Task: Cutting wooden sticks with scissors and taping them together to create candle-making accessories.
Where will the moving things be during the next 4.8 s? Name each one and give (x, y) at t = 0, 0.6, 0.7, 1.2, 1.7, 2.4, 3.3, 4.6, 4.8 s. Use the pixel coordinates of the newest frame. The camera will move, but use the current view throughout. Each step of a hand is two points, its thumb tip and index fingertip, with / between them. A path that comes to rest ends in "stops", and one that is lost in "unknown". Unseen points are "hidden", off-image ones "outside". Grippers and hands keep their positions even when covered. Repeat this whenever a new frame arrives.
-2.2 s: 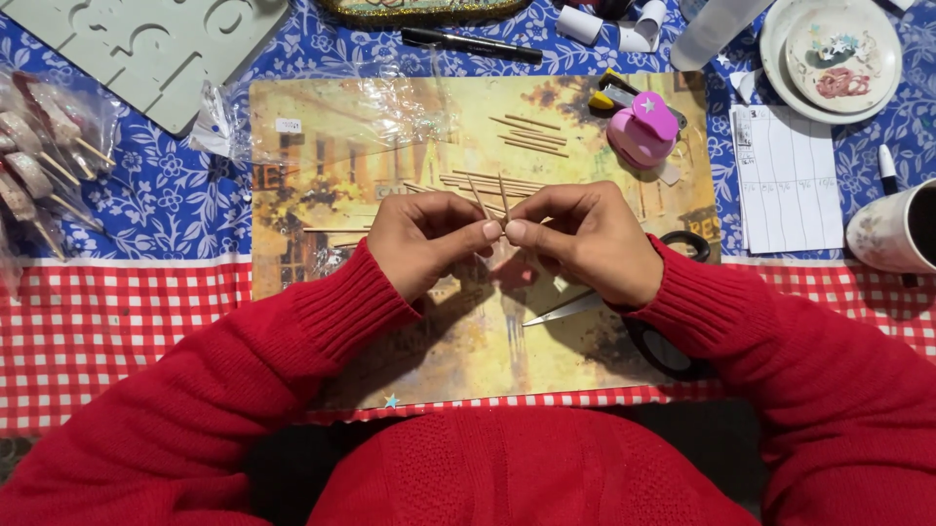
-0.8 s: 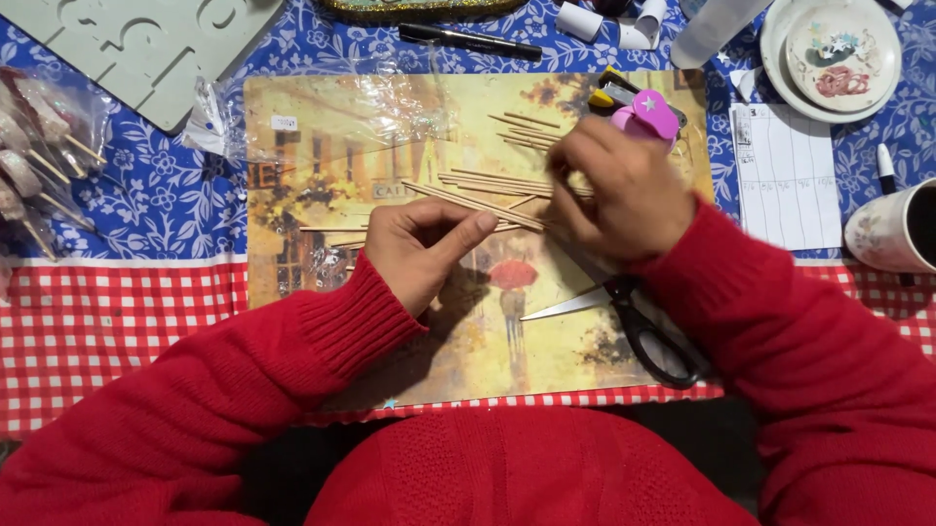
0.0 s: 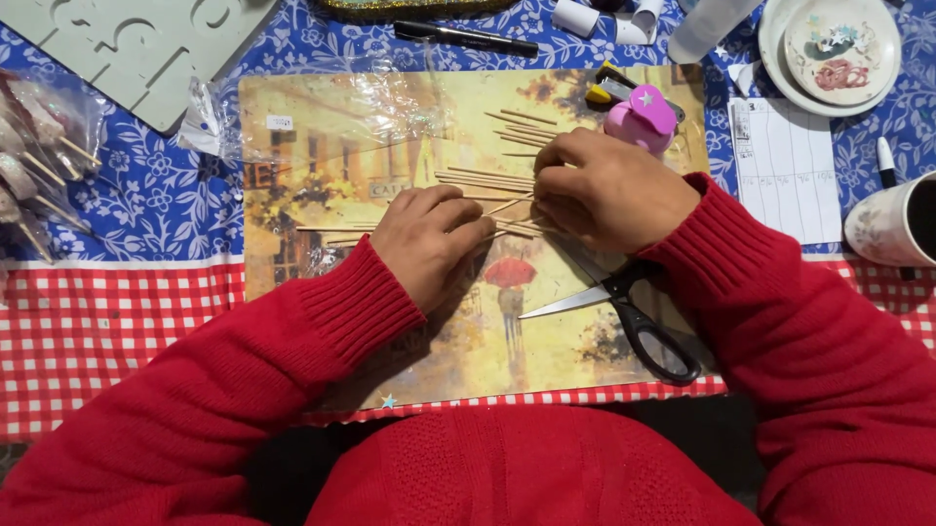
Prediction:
short wooden stick: hidden hidden hidden (488, 159) (505, 192) (497, 204) (495, 204) hidden hidden
left hand: (474, 249)/(488, 223) (461, 197)/(465, 188) (470, 194)/(459, 185) (485, 187)/(495, 180) (499, 214)/(501, 205) (505, 224)/(510, 215) (505, 222)/(510, 217) (462, 214)/(482, 198) (456, 216)/(469, 200)
right hand: (540, 214)/(551, 195) (550, 194)/(554, 177) (551, 192)/(555, 175) (523, 231)/(517, 229) (516, 231)/(507, 225) (514, 241)/(509, 241) (517, 244)/(513, 244) (585, 127)/(592, 119) (575, 197)/(565, 183)

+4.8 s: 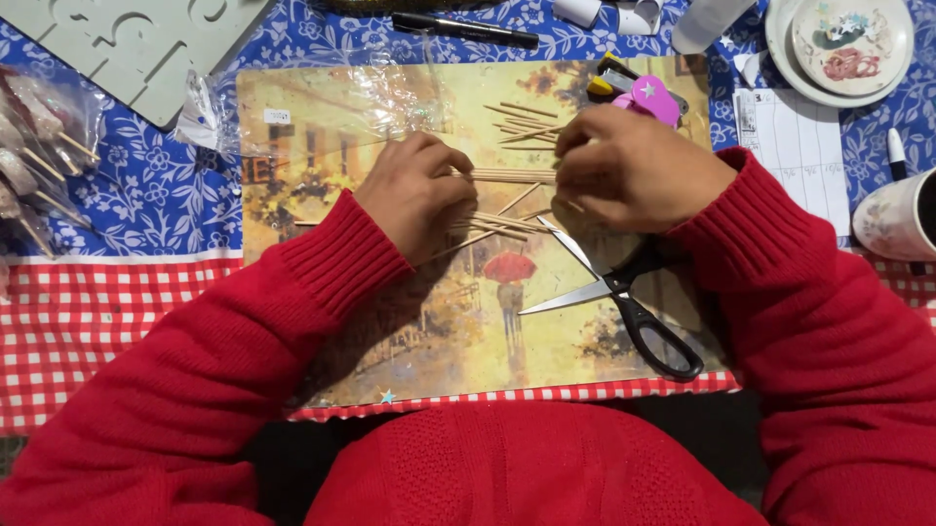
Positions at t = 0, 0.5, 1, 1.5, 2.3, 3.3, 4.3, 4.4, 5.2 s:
short wooden stick: (519, 199) (516, 190) (507, 201) (505, 209) (498, 222) (503, 199) (490, 205) (491, 204) (500, 213)
short wooden stick: hidden hidden hidden (530, 184) (506, 248) (494, 195) (483, 191) (481, 185) (491, 211)
long wooden skewer: (486, 235) (476, 258) (468, 269) stops
left hand: (456, 211)/(469, 195) (486, 217)/(482, 206) (448, 199)/(446, 194) (463, 212)/(458, 209) (481, 193)/(482, 184) (515, 242)/(508, 194) (499, 213)/(502, 193) (496, 208)/(498, 189) (508, 234)/(508, 232)
right hand: (575, 191)/(564, 176) (567, 188)/(561, 177) (563, 187)/(557, 176) (542, 216)/(534, 223) (516, 247)/(510, 264) (516, 234)/(508, 244) stops

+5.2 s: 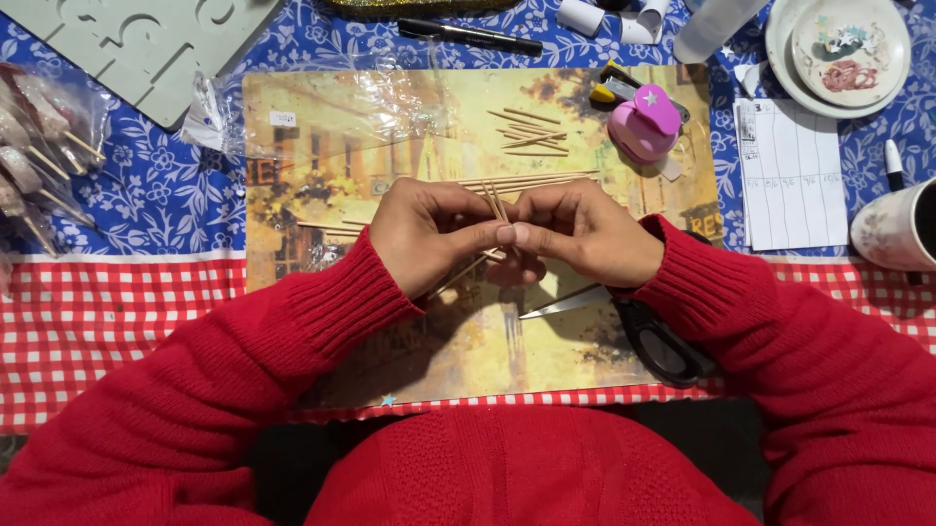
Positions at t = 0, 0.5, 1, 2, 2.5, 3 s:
short wooden stick: (500, 212) (497, 241) (505, 244) (496, 238) stops
short wooden stick: (491, 209) (492, 216) (492, 224) (523, 219) stops
left hand: (508, 233)/(508, 231) (485, 220)/(479, 208) (489, 238)/(494, 225) (504, 233)/(512, 245) (507, 242)/(514, 257) (506, 248)/(513, 258)
right hand: (515, 234)/(503, 244) (517, 233)/(513, 241) (525, 217)/(526, 226) (524, 221)/(520, 226) (523, 229)/(521, 233) (524, 229)/(521, 230)

